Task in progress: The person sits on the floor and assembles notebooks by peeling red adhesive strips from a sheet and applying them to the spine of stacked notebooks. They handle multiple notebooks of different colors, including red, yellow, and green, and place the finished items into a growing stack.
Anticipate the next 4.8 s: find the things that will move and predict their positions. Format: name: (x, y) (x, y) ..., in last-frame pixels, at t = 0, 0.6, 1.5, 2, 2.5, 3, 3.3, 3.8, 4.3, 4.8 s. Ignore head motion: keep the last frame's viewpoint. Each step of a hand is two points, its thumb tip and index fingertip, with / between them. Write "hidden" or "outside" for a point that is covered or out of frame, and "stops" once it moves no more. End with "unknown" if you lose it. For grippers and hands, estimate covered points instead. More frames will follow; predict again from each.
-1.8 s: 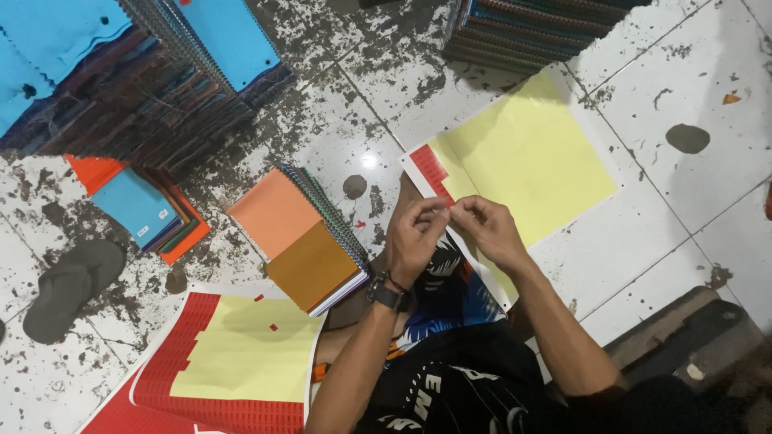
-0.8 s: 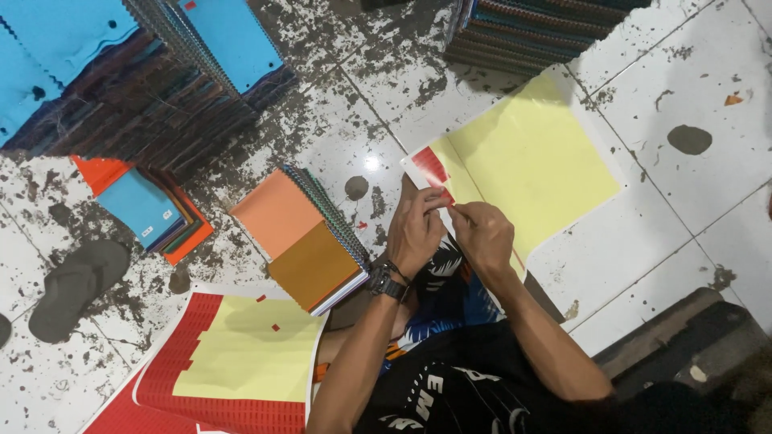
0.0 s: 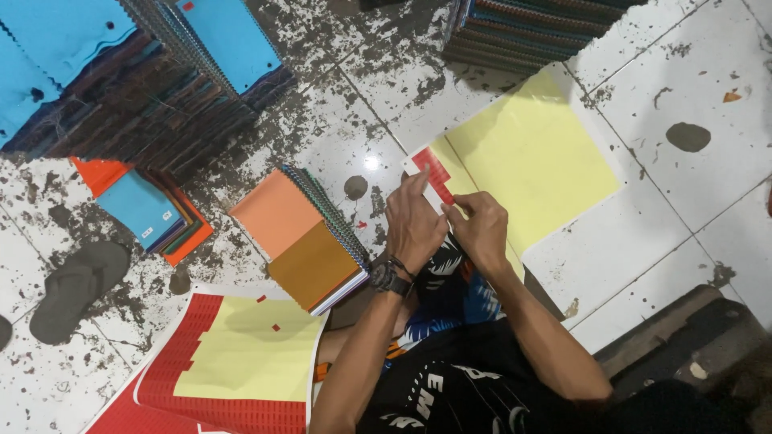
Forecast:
small red sticker: hidden hidden hidden hidden hidden hidden hidden (384, 177) (282, 236) (255, 226)
small red sticker: hidden hidden hidden hidden hidden hidden hidden (361, 156) (248, 204) hidden
left hand: (442, 213)/(426, 169) (454, 210)/(415, 166) (442, 208)/(415, 170) (434, 207)/(414, 166) (422, 189)/(394, 167) (408, 177)/(369, 163) (411, 184)/(373, 166) (319, 197)/(331, 170) (235, 233)/(284, 233) (212, 248)/(227, 228)
right hand: (446, 208)/(455, 200) (455, 204)/(451, 200) (444, 208)/(445, 191) (436, 192)/(445, 184) (433, 195)/(440, 192) (434, 183)/(448, 174) (432, 185)/(435, 183) (378, 252)/(383, 241) (308, 228)/(300, 221) (261, 231)/(265, 226)

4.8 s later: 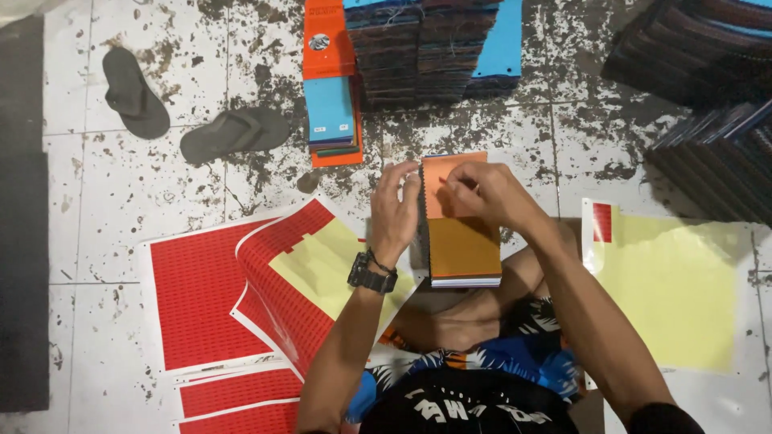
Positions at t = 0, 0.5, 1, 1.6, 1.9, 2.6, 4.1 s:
small red sticker: (443, 181) (431, 164) (430, 164) hidden hidden hidden hidden
left hand: (412, 174)/(421, 167) (407, 193)/(421, 177) (413, 187)/(428, 173) (404, 186)/(410, 147) (413, 185)/(419, 149) (411, 181)/(430, 172) (412, 180)/(422, 152)
right hand: (448, 187)/(447, 186) (440, 169)/(441, 170) (444, 166)/(441, 154) (440, 195)/(441, 187) (435, 180)/(432, 177) (439, 177)/(444, 175) (434, 181)/(432, 177)

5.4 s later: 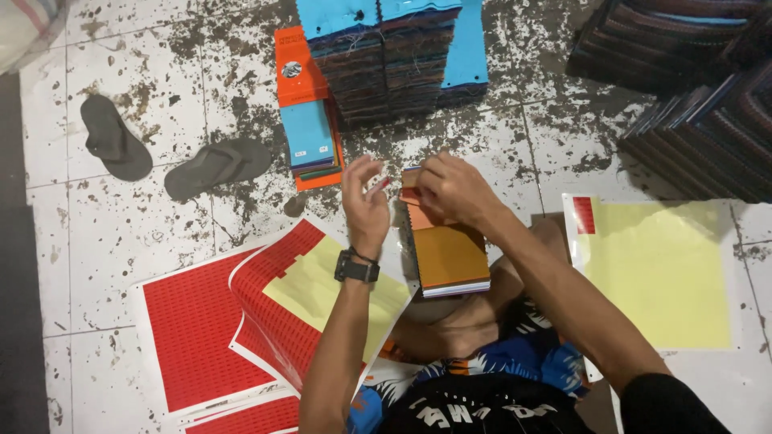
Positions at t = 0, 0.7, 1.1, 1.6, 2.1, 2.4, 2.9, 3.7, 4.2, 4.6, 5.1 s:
small red sticker: (388, 181) (407, 181) hidden hidden hidden hidden hidden hidden hidden hidden hidden
small red sticker: hidden hidden hidden hidden hidden hidden hidden hidden (382, 213) (403, 206) (413, 177)
left hand: (375, 193)/(379, 161) (390, 185)/(399, 160) (391, 188)/(409, 180) (380, 190)/(398, 170) (387, 161)/(400, 150) (397, 159)/(417, 149) (383, 183)/(391, 173) (396, 196)/(406, 180) (374, 157)/(392, 143) (382, 149)/(411, 140) (384, 188)/(395, 179)
right hand: (419, 191)/(424, 191) (415, 184)/(416, 185) (418, 181)/(419, 183) (428, 183)/(424, 177) (421, 208)/(421, 201) (409, 207)/(406, 206) (419, 180)/(419, 184) (421, 180)/(422, 173) (423, 209)/(423, 199) (410, 208)/(407, 207) (418, 183)/(419, 184)

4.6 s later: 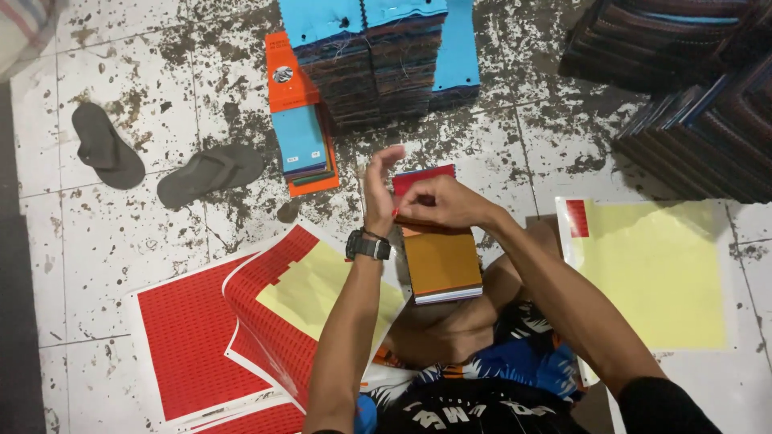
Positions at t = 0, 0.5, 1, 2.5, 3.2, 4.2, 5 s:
yellow backing sheet with a few red stickers: (645, 275) (645, 275) (645, 275) (645, 275) (645, 275) (661, 273) (665, 270)
small red sticker: (396, 212) (406, 182) hidden hidden hidden hidden hidden
left hand: (373, 155)/(403, 145) (377, 194)/(388, 185) (391, 200)/(403, 187) (380, 203)/(399, 191) (403, 205)/(403, 193) (574, 261)/(587, 232) (575, 250)/(567, 247)
right hand: (402, 214)/(400, 214) (411, 188)/(412, 189) (414, 191)/(420, 187) (431, 187)/(417, 177) (444, 295)/(446, 280) (579, 248)/(587, 237) (579, 255)/(589, 241)

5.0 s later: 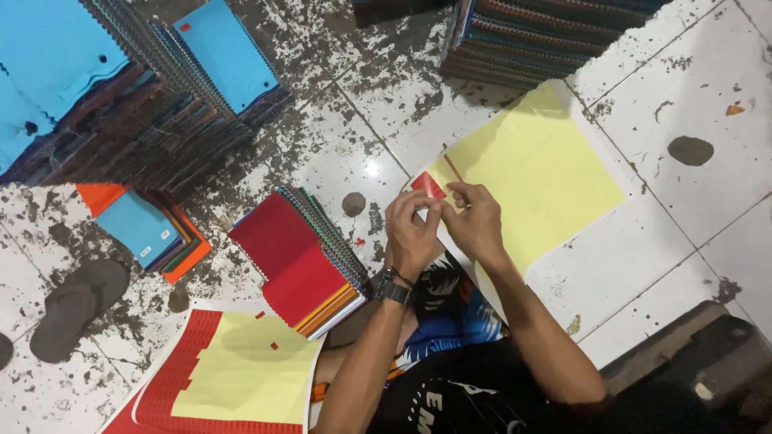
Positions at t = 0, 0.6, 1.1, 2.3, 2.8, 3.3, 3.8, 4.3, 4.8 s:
left hand: (439, 205)/(434, 204) (434, 201)/(429, 199) (436, 219)/(429, 198) (439, 212)/(416, 178) (418, 202)/(370, 178) (417, 210)/(390, 174) (410, 199)/(362, 173) (421, 209)/(378, 172) (382, 189)/(355, 175)
right hand: (446, 207)/(450, 188) (440, 202)/(449, 189) (435, 201)/(439, 201) (432, 203)/(433, 199) (426, 200)/(433, 185) (420, 199)/(421, 199) (417, 201)/(426, 180) (419, 198)/(418, 197) (411, 209)/(426, 184)

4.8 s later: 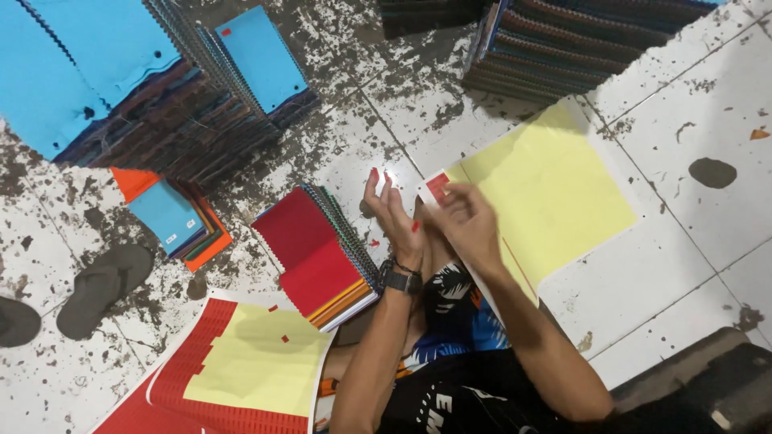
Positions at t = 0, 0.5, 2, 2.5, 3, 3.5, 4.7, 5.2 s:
multicolored fabric swatch book: (315, 257) (315, 257) (315, 257) (315, 257) (315, 257) (315, 257) (334, 249) (336, 247)
small red sticker: hidden hidden hidden (420, 180) (344, 212) (291, 254) (276, 219) (276, 216)
small red sticker: hidden hidden hidden (393, 161) (311, 191) (262, 235) hidden hidden
small red sticker: hidden hidden hidden (380, 161) (293, 195) (244, 242) hidden hidden
small red sticker: (415, 225) hidden hidden (390, 224) hidden hidden hidden hidden
small red sticker: hidden hidden hidden (404, 229) (343, 260) (297, 292) hidden hidden
left hand: (402, 188)/(376, 174) (439, 206)/(404, 170) (435, 194)/(399, 169) (365, 190)/(369, 165) (308, 215)/(346, 210) (254, 258)/(294, 251) (268, 258)/(267, 237) (270, 251)/(272, 226)
right hand: (429, 210)/(445, 187) (444, 192)/(446, 187) (433, 174)/(440, 174) (412, 221)/(424, 195) (369, 208)/(364, 200) (302, 250)/(298, 247) (286, 219)/(287, 220) (292, 220)/(296, 215)

